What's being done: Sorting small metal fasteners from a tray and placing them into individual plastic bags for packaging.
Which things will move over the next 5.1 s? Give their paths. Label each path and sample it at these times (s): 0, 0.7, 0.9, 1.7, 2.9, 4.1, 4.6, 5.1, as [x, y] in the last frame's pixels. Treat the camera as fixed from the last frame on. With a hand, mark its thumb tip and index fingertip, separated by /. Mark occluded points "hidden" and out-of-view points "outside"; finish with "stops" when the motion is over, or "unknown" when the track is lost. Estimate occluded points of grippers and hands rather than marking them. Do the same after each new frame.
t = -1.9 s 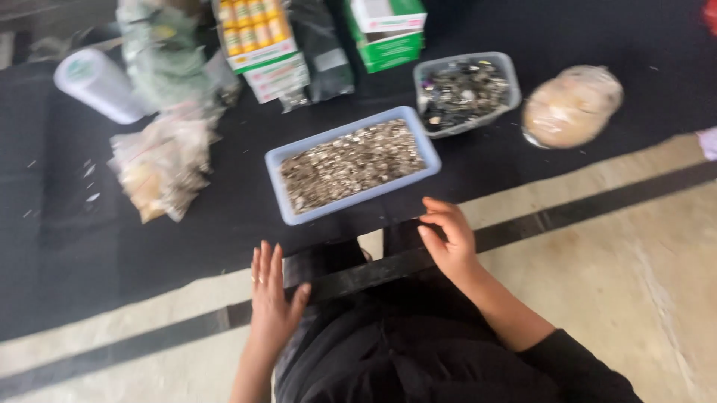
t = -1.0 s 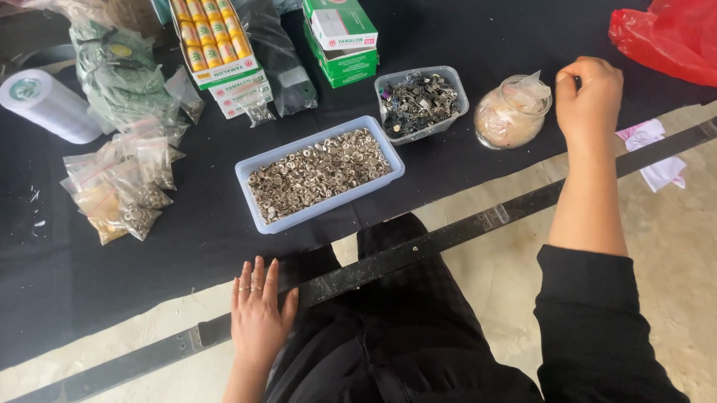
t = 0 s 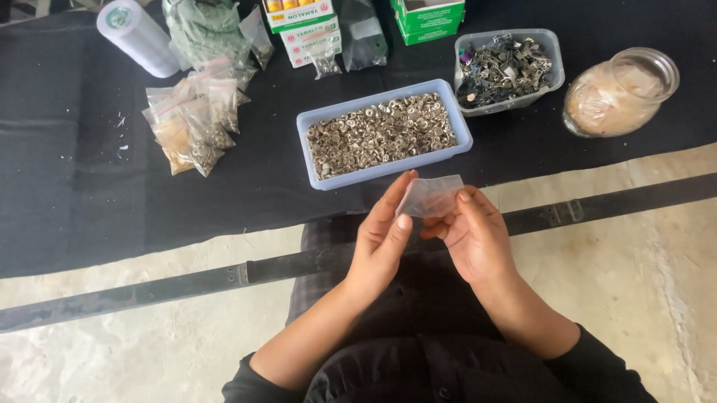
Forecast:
small clear zip bag with red stripe: [430, 196] [403, 210] [403, 207] [421, 202] [393, 271] [394, 255] [393, 260] [395, 264]
left hand: [411, 217]/[409, 174] [365, 205]/[379, 204] [365, 204]/[376, 196] [375, 242]/[358, 176] [396, 273]/[391, 267] [392, 262]/[390, 262] [392, 263]/[389, 259] [399, 269]/[402, 265]
right hand: [464, 193]/[451, 197] [425, 230]/[423, 230] [425, 224]/[427, 226] [451, 218]/[440, 223] [407, 265]/[404, 252] [402, 260]/[399, 253] [405, 268]/[404, 263] [407, 270]/[402, 271]

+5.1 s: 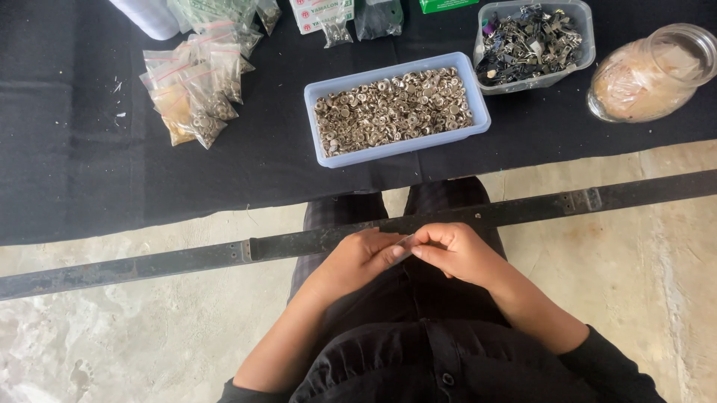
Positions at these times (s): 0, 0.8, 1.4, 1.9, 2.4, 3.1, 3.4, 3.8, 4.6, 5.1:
small clear zip bag with red stripe: [403, 245] [391, 267] [365, 242] [358, 241] [348, 230] [354, 108] [355, 107] [357, 104] [375, 105] [371, 102]
handful of silver metal fasteners: hidden hidden hidden hidden hidden hidden [420, 99] [422, 94] [419, 87] [399, 72]
left hand: [409, 250]/[411, 246] [408, 300]/[426, 265] [368, 252]/[387, 221] [356, 246]/[374, 216] [338, 229]/[364, 200] [374, 125]/[353, 86] [376, 123]/[358, 91] [380, 116]/[363, 89] [392, 120]/[375, 91] [386, 113]/[372, 89]
right hand: [416, 252]/[410, 253] [406, 286]/[413, 288] [400, 182]/[379, 186] [323, 131]/[322, 118] [387, 115]/[389, 116] [409, 121]/[397, 110] [417, 105]/[409, 93] [422, 79]/[414, 73] [415, 88]/[407, 76] [390, 71]/[385, 63]

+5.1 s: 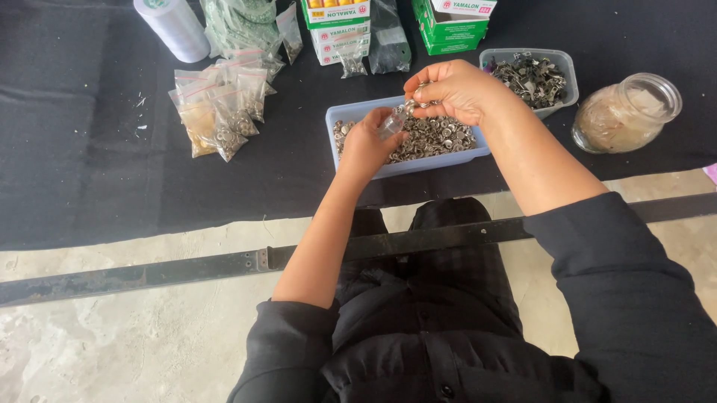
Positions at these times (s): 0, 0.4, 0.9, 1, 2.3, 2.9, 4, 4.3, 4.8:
small clear zip bag with red stripe: [391, 124] [391, 124] [391, 124] [392, 123] [392, 123] [391, 124] [368, 105] [380, 120] [388, 122]
handful of silver metal fasteners: [420, 98] [421, 99] [421, 102] [419, 102] [402, 107] hidden hidden hidden hidden
handful of silver metal fasteners: hidden hidden hidden hidden hidden hidden [422, 137] [432, 126] [440, 118]
left hand: [405, 134]/[391, 113] [406, 133]/[391, 112] [405, 134]/[391, 112] [406, 134]/[391, 111] [404, 134]/[390, 112] [404, 133]/[388, 112] [384, 111]/[371, 90] [400, 129]/[384, 103] [409, 136]/[393, 108]
right hand: [413, 97]/[408, 90] [413, 103]/[407, 95] [413, 107]/[404, 101] [414, 110]/[404, 102] [412, 113]/[394, 102] [400, 94]/[386, 96] [421, 150]/[414, 138] [429, 138]/[420, 126] [437, 112]/[435, 105]

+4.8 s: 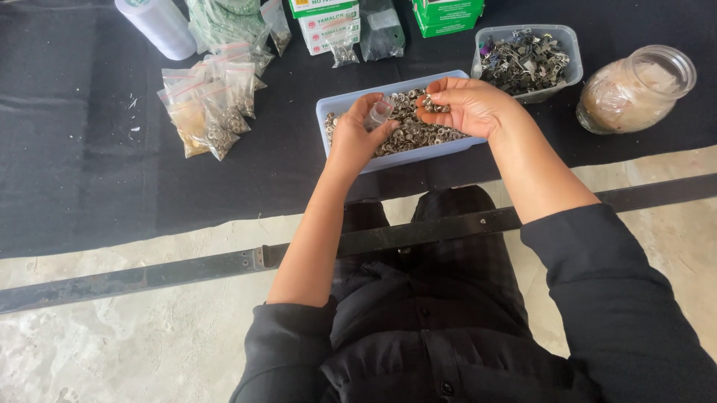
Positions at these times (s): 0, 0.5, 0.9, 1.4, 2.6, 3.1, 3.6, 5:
small clear zip bag with red stripe: [379, 113] [383, 114] [381, 115] [382, 114] [384, 141] [416, 175] [428, 197] [180, 163]
handful of silver metal fasteners: [434, 105] [410, 95] [395, 98] [391, 99] hidden hidden hidden hidden
left hand: [402, 126]/[383, 98] [397, 125]/[384, 101] [396, 125]/[382, 99] [396, 124]/[382, 98] [352, 104]/[386, 91] [436, 197]/[435, 183] [435, 217]/[438, 203] [176, 165]/[182, 157]
right hand: [430, 99]/[428, 92] [410, 92]/[405, 88] [401, 102]/[387, 97] [401, 103]/[383, 100] [413, 115]/[407, 102] [419, 160]/[430, 154] [439, 182]/[449, 181] [485, 201]/[484, 191]

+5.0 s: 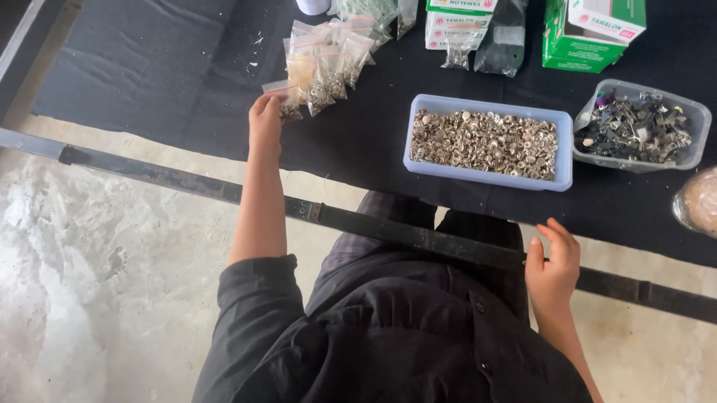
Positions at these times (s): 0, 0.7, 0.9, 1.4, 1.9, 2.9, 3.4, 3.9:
small clear zip bag with red stripe: [283, 100] [293, 88] stops
small clear zip bag with red stripe: hidden hidden hidden hidden outside [494, 192] [469, 214] [468, 219]
left hand: [278, 100]/[285, 95] [270, 83]/[246, 81] [331, 121]/[296, 101] [398, 192]/[371, 149] [408, 195]/[392, 148] [481, 186]/[488, 184] [472, 207]/[461, 204] [473, 217]/[463, 215]
right hand: [537, 238]/[540, 228] [537, 236]/[538, 230] [561, 244]/[559, 235] outside outside [507, 217]/[505, 215] [490, 211]/[487, 196] [480, 225]/[481, 219]

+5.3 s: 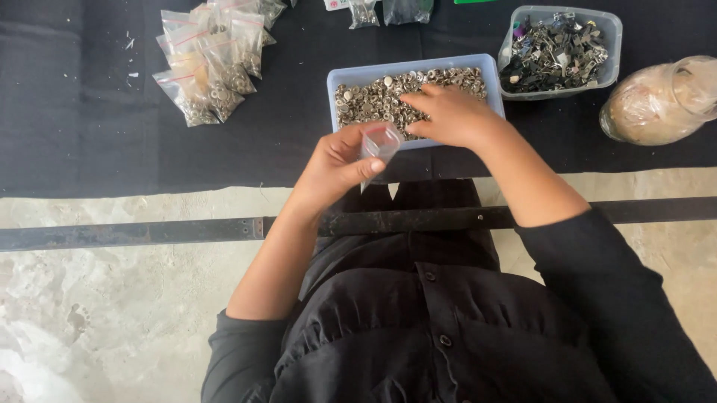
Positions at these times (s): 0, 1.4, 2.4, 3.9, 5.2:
small clear zip bag with red stripe: [379, 147] [385, 109] [409, 99] [410, 97] [402, 94]
handful of silver metal fasteners: hidden [444, 97] [439, 66] [443, 66] hidden
left hand: [385, 166]/[388, 129] [400, 124]/[393, 92] [426, 112]/[411, 83] [427, 112]/[412, 82] [419, 105]/[405, 80]
right hand: [404, 128]/[404, 100] [440, 97]/[434, 92] [435, 70]/[428, 63] [432, 85]/[423, 81] [444, 71]/[430, 75]

